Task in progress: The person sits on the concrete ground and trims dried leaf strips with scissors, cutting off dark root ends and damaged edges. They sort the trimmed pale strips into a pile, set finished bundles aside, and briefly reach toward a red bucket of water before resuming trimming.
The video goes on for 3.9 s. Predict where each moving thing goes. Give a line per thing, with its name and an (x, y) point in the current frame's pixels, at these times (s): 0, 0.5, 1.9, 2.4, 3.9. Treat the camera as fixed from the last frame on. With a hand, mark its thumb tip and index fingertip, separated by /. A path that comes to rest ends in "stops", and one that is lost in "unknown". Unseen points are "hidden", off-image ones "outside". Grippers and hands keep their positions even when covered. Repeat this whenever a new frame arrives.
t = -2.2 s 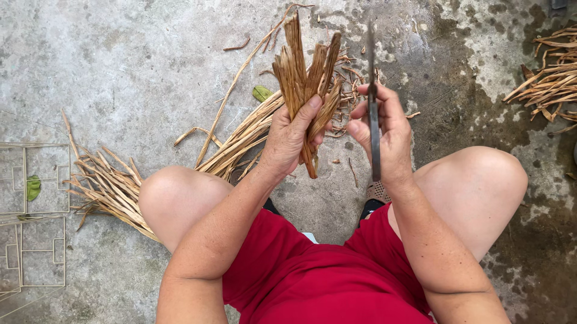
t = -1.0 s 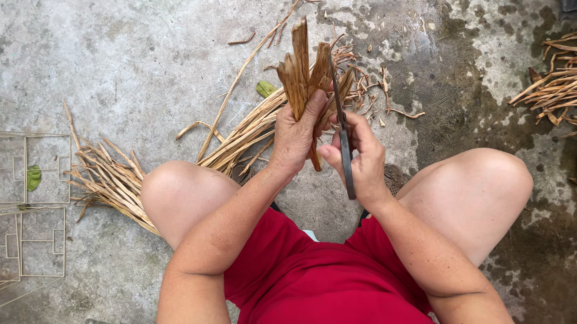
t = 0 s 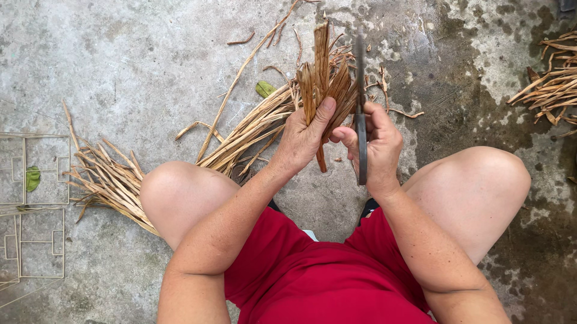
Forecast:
large dark metal scissors: (361, 112) (357, 114) (392, 95) (407, 85) (381, 107)
bundle of dried leaf strips: (320, 101) (317, 105) (341, 107) (323, 115) (322, 108)
left hand: (327, 103)/(334, 127) (328, 104)/(336, 89) (357, 140)/(340, 88) (346, 124)/(348, 111) (340, 115)/(328, 96)
right hand: (337, 131)/(351, 106) (329, 137)/(352, 103) (351, 115)/(372, 92) (369, 102)/(382, 73) (336, 121)/(360, 97)

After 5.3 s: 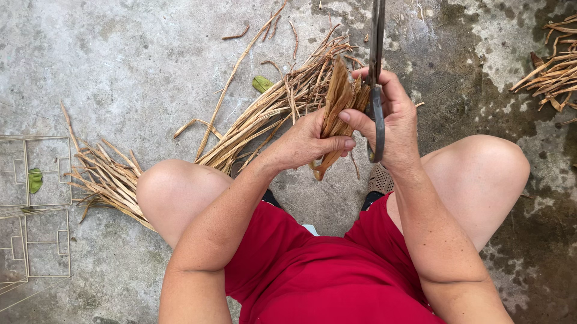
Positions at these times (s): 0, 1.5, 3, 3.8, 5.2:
large dark metal scissors: (375, 81) (486, 120) (367, 136) (351, 123) (347, 130)
bundle of dried leaf strips: (338, 117) (432, 87) (240, 63) (268, 87) (273, 96)
left hand: (352, 144)/(353, 122) (349, 119)/(364, 144) (258, 54)/(264, 44) (301, 80)/(287, 72) (279, 91)/(305, 61)
right hand: (342, 114)/(360, 74) (446, 99)/(493, 72) (352, 160)/(353, 115) (337, 155)/(351, 112) (332, 162)/(347, 122)

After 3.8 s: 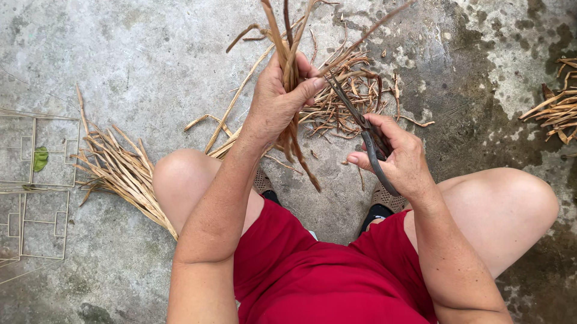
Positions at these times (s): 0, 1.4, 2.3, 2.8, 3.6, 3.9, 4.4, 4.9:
large dark metal scissors: (365, 129) (361, 135) (354, 134) (355, 134) (352, 134) (377, 123) (407, 113) (415, 108)
bundle of dried leaf strips: (289, 86) (294, 94) (293, 96) (292, 92) (301, 93) (302, 90) (309, 102) (313, 120)
left hand: (322, 81)/(310, 72) (301, 89)/(329, 64) (306, 84)/(332, 74) (307, 78)/(323, 80) (313, 86)/(321, 72) (314, 86)/(322, 74) (320, 105)/(327, 98) (328, 121)/(338, 121)
right hand: (349, 158)/(366, 118) (343, 164)/(361, 127) (336, 162)/(358, 123) (337, 159)/(361, 123) (336, 162)/(356, 123) (353, 146)/(368, 117) (382, 135)/(392, 111) (395, 127)/(400, 105)

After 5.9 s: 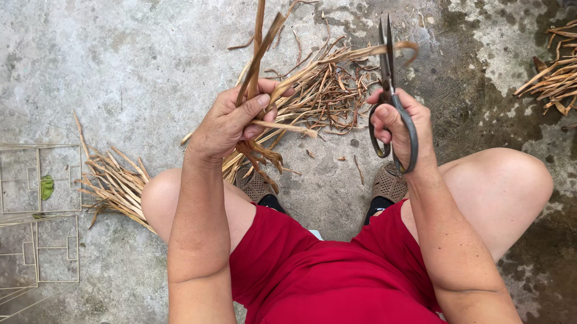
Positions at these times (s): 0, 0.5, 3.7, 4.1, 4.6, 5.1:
large dark metal scissors: (389, 95) (328, 127) hidden (401, 103) (380, 77) (357, 104)
bundle of dried leaf strips: (252, 103) (289, 93) hidden hidden hidden hidden
bundle of dried leaf strips: hidden hidden hidden (242, 131) (243, 133) (209, 86)
left hand: (263, 96)/(278, 87) (297, 74)/(313, 70) (195, 166)/(189, 159) (230, 156)/(221, 138) (230, 155)/(220, 147) (181, 116)/(176, 102)
right hand: (378, 107)/(372, 99) (304, 160)/(320, 106) unknown

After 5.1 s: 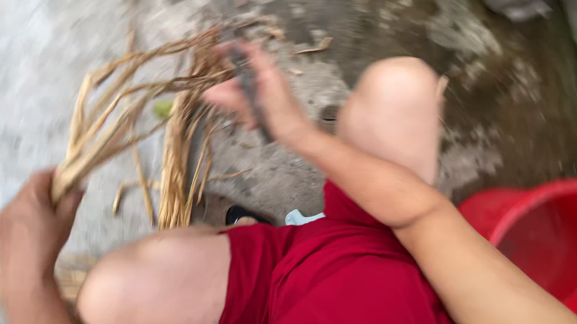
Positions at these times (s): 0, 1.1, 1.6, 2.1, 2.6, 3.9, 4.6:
large dark metal scissors: (247, 86) (273, 49) (261, 119) (246, 20) (240, 6) (216, 71) (205, 87)
bundle of dried leaf strips: (95, 144) (258, 60) (211, 83) (172, 107) (182, 126) (167, 117) (164, 119)
left hand: (86, 193)/(69, 182) (235, 70)/(214, 26) (225, 68)/(200, 44) (181, 94)/(181, 77) (208, 110)/(212, 107) (169, 98)/(162, 86) (174, 98)/(172, 85)
right hand: (223, 82)/(224, 54) (254, 77)/(269, 27) (243, 137)/(235, 95) (221, 62)/(226, 19) (220, 62)/(217, 4) (209, 125)/(201, 46) (202, 136)/(194, 73)

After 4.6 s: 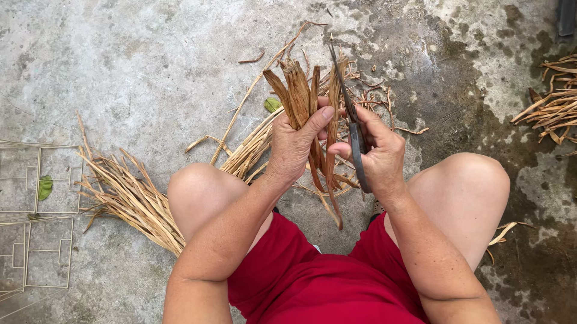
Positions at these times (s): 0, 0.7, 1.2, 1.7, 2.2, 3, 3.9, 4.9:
large dark metal scissors: (352, 119) (384, 124) (384, 108) (398, 106) (353, 120) (383, 123) (382, 115) (373, 117)
bundle of dried leaf strips: (308, 121) (323, 128) (340, 135) (330, 134) (313, 126) (322, 131) (327, 132) (322, 129)
left hand: (326, 113)/(328, 105) (338, 118)/(343, 112) (352, 143)/(354, 92) (351, 135)/(349, 123) (329, 116)/(331, 107) (339, 119)/(339, 113) (337, 122)/(346, 117) (332, 116)/(342, 122)
right hand: (328, 148)/(348, 106) (354, 133)/(374, 110) (352, 125)/(375, 98) (362, 121)/(387, 95) (326, 146)/(351, 107) (347, 135)/(369, 112) (351, 134)/(370, 102) (345, 131)/(358, 117)

